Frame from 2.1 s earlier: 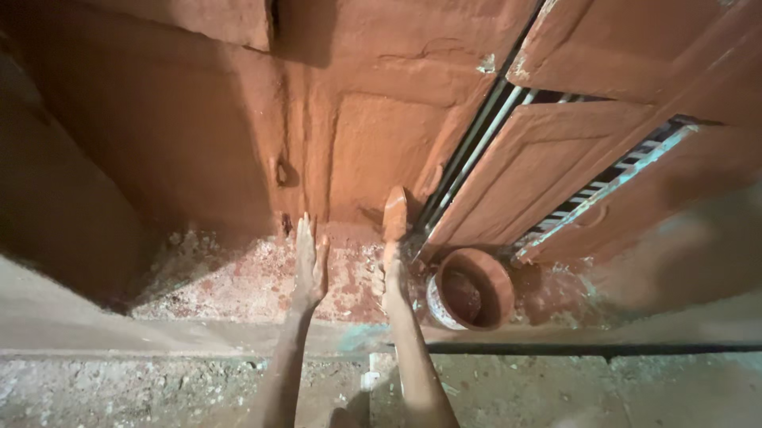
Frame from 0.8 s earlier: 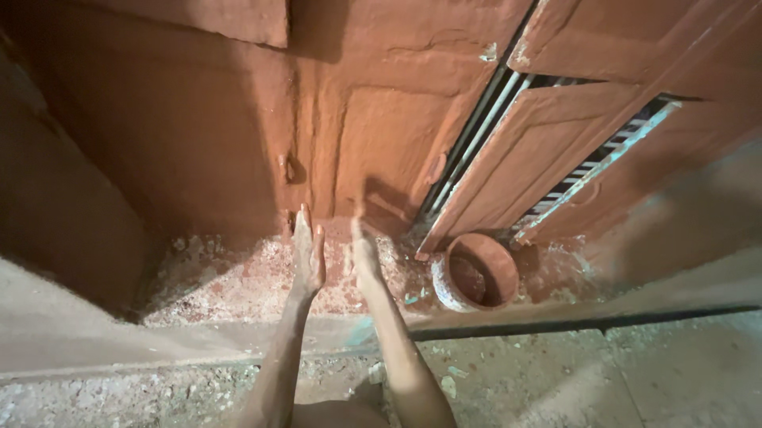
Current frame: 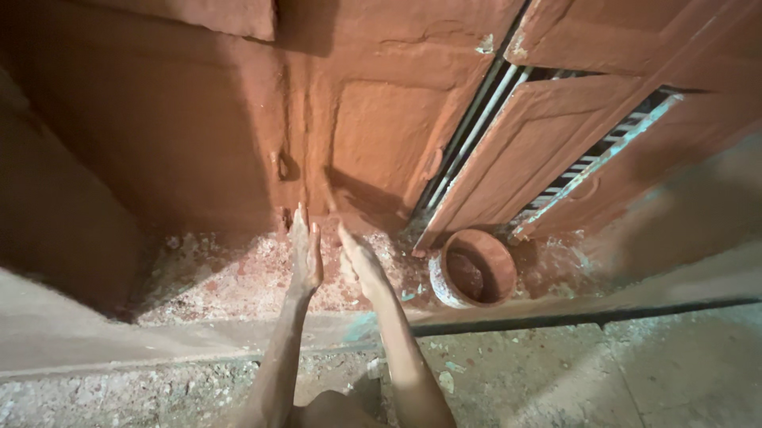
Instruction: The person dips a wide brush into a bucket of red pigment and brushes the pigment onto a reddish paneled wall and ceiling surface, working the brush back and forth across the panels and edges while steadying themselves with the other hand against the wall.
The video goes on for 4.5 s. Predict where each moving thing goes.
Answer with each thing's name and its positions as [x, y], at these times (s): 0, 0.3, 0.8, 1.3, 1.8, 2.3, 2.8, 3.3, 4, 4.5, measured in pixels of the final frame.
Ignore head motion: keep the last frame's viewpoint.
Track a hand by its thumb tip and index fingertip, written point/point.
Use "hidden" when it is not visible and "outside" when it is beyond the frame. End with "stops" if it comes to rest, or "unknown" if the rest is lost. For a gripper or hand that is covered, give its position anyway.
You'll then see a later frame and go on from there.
wide pigment-coated paintbrush: [335, 209] [393, 206] [335, 203] [373, 213] [425, 213] [337, 209] [347, 212] [425, 212] [417, 219] [363, 212]
left hand: [313, 238]/[307, 212] [318, 238]/[310, 212] [311, 242]/[312, 216] [304, 240]/[290, 216] [304, 243]/[297, 216] [310, 242]/[311, 220] [304, 233]/[290, 211] stops
right hand: [347, 230]/[338, 245] [388, 220]/[372, 230] [349, 225]/[341, 246] [372, 226]/[360, 232] [416, 221]/[397, 228] [347, 228]/[350, 254] [352, 226]/[350, 249] [417, 223]/[402, 232] [411, 229]/[393, 241] [368, 236]/[359, 253]

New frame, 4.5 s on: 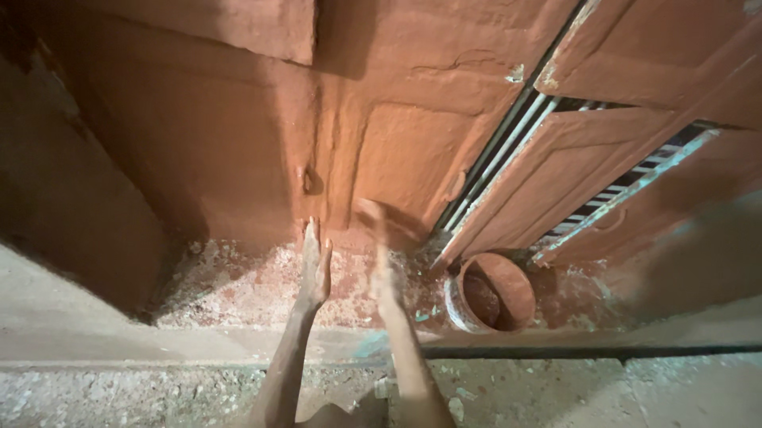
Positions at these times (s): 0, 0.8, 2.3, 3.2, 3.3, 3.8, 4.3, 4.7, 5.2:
wide pigment-coated paintbrush: [381, 228] [411, 225] [342, 258] [331, 246] [331, 211] [314, 243] [349, 215] [291, 229] [340, 184]
left hand: [325, 247]/[314, 224] [325, 251]/[317, 224] [320, 247]/[315, 219] [305, 233]/[300, 204] [303, 233]/[301, 204] [281, 242]/[278, 216] [273, 241]/[268, 211] [250, 250]/[247, 223] [271, 254]/[268, 226]
right hand: [384, 253]/[374, 269] [406, 248]/[393, 260] [339, 265]/[334, 275] [334, 260]/[325, 260] [334, 229]/[330, 238] [317, 272]/[317, 264] [352, 251]/[364, 232] [295, 273]/[307, 247] [337, 236]/[349, 211]

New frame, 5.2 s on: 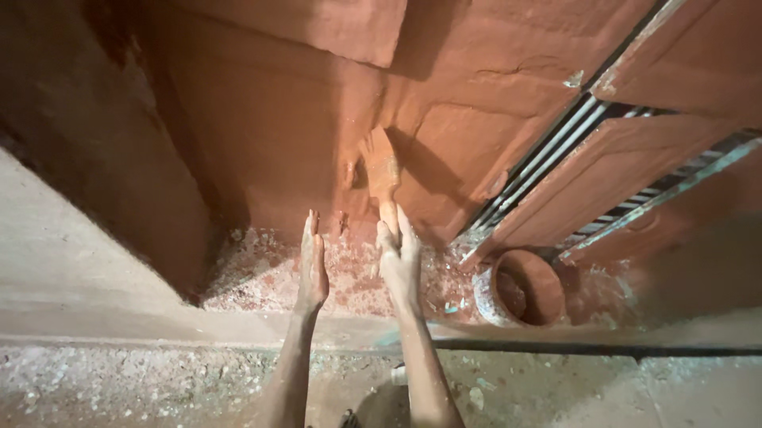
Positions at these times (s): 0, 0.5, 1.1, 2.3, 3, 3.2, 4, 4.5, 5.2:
wide pigment-coated paintbrush: [383, 178] [348, 216] [353, 239] [364, 212] [321, 216] [331, 211] [391, 163] [363, 186] [386, 206]
left hand: [316, 243]/[311, 216] [319, 246]/[311, 220] [316, 228]/[313, 198] [305, 223]/[297, 198] [285, 226]/[281, 200] [285, 226]/[281, 199] [312, 221]/[311, 200] [325, 231]/[319, 210] [341, 225]/[335, 202]
right hand: [379, 228]/[390, 204] [354, 254]/[362, 241] [351, 248]/[352, 256] [349, 257]/[363, 240] [305, 256]/[322, 246] [323, 245]/[326, 230] [371, 218]/[386, 197] [367, 228]/[371, 198] [399, 247]/[397, 225]

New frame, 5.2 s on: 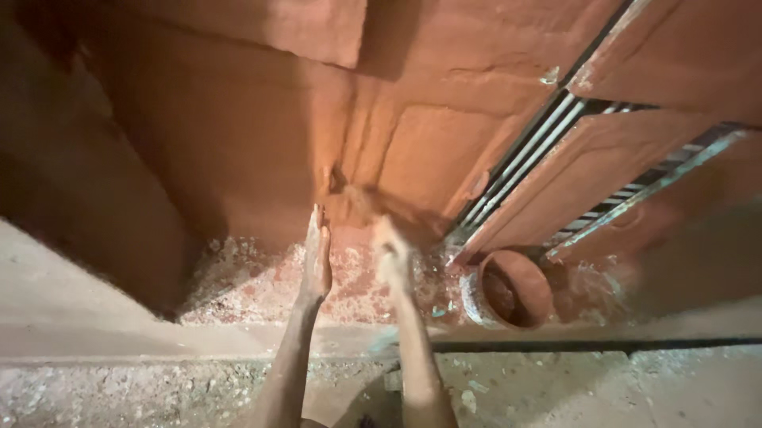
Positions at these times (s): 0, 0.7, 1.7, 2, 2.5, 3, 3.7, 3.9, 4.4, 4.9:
wide pigment-coated paintbrush: [369, 210] [345, 210] [461, 228] [329, 215] [444, 223] [420, 217] [349, 239] [364, 169] [341, 240] [342, 240]
left hand: [322, 232]/[316, 208] [328, 224]/[316, 197] [339, 234]/[328, 205] [319, 230]/[306, 203] [331, 235]/[320, 207] [326, 237]/[315, 210] [330, 232]/[319, 203] [333, 231]/[320, 203] [325, 228]/[315, 199] [303, 229]/[294, 200]
right hand: [384, 252]/[382, 229] [365, 257]/[368, 230] [445, 252]/[459, 241] [342, 267]/[344, 244] [432, 255]/[445, 235] [416, 255]/[428, 236] [349, 275]/[351, 257] [365, 221]/[374, 191] [342, 282]/[343, 269] [338, 276]/[350, 248]

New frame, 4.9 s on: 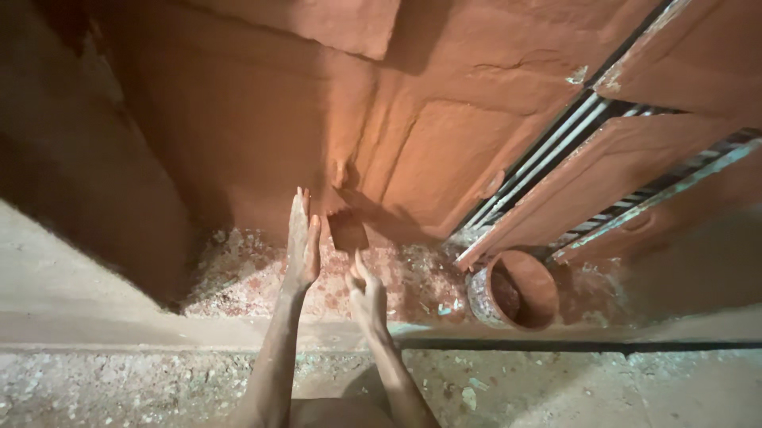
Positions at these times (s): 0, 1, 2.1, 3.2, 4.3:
wide pigment-coated paintbrush: [350, 235] [345, 217] [343, 217] [364, 215] [344, 221]
left hand: [312, 223]/[303, 194] [296, 225]/[290, 197] [295, 213]/[291, 184] [298, 218]/[292, 186] [282, 239]/[278, 210]
right hand: [346, 272]/[358, 243] [342, 266]/[352, 242] [339, 272]/[351, 244] [368, 251]/[369, 231] [337, 259]/[351, 232]

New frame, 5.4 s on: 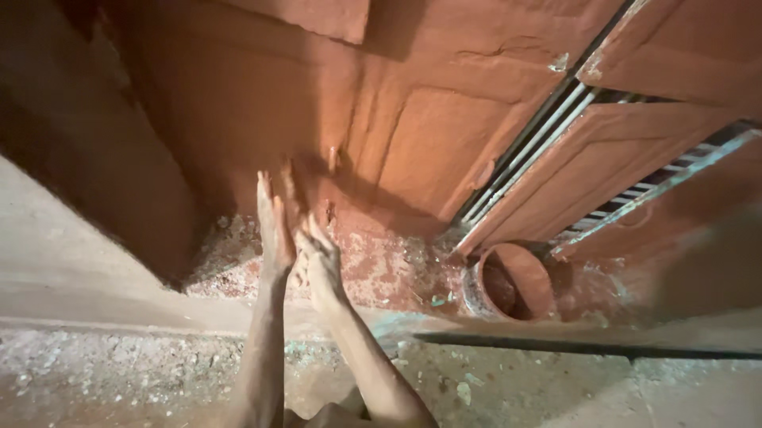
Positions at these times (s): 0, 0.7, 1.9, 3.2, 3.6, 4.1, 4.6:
wide pigment-coated paintbrush: [296, 201] [452, 205] [333, 196] [447, 208] [416, 202] [416, 212] [459, 185]
left hand: [278, 208]/[265, 175] [341, 211]/[330, 182] [305, 209]/[295, 183] [341, 214]/[334, 188] [340, 208]/[333, 181] [338, 209]/[331, 183] [374, 208]/[365, 181]
right hand: [306, 236]/[312, 211] [430, 232]/[448, 219] [336, 229]/[341, 210] [437, 228]/[419, 225] [420, 222]/[407, 244] [413, 229]/[394, 234] [451, 219]/[436, 219]

